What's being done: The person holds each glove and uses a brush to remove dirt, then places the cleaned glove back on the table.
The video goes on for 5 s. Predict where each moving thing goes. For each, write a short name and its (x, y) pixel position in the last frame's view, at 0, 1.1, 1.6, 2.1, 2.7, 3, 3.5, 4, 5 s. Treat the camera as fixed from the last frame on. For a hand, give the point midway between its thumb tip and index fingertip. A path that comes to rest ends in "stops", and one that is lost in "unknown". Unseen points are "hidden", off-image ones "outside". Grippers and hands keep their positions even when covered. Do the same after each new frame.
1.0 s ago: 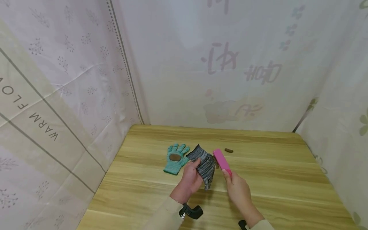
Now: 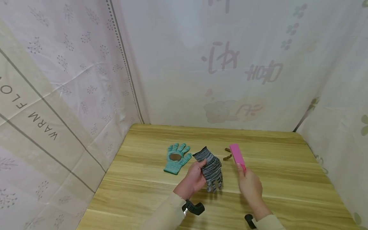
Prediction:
gray striped knit glove: (210, 167) (211, 163) (211, 161) (210, 158) (209, 159) (213, 160) stops
pink brush: (238, 158) (235, 160) (234, 160) (235, 161) (234, 160) (233, 161) (229, 162) (227, 161) (225, 163)
elongated brown dirt piece: (227, 158) (236, 153) stops
left hand: (214, 158) (216, 160) (213, 156) (209, 153) (208, 154) (206, 156) (193, 154) (179, 150) (178, 155)
right hand: (246, 171) (245, 173) (244, 174) (243, 174) (243, 174) (242, 174) (237, 174) stops

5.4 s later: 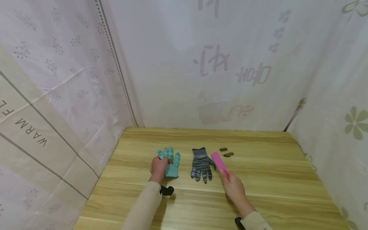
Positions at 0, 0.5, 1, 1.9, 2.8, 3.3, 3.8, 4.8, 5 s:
teal knit glove: (171, 162) (172, 163) (178, 163) (198, 167) (201, 168) (200, 167) (201, 169) (197, 169) (197, 169)
pink brush: (220, 164) (220, 165) (217, 165) (204, 162) (205, 165) (208, 164) (203, 161) (205, 166) (205, 166)
oval brown dirt patch: (170, 161) (170, 162) (177, 161) (197, 164) (200, 165) (201, 165) (201, 166) stops
left hand: (175, 160) (173, 158) (178, 155) (201, 159) (204, 158) (202, 158) (206, 158) (201, 161) (201, 161)
right hand: (230, 176) (230, 177) (227, 177) (213, 173) (215, 175) (218, 176) (214, 174) (216, 177) (216, 178)

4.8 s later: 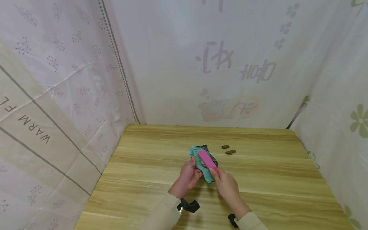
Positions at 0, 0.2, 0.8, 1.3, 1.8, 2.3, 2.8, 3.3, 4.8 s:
left hand: (204, 157) (203, 157) (205, 158) (212, 164) (209, 159) (206, 158) (207, 159) (208, 159) (205, 157)

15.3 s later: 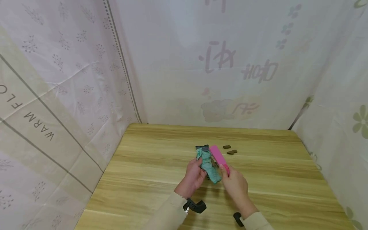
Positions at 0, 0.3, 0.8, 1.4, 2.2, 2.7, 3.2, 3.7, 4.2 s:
teal knit glove: (208, 165) (208, 166) (211, 166) (212, 166) stops
left hand: (209, 156) (210, 156) (214, 156) (213, 157) (215, 156) (219, 159) stops

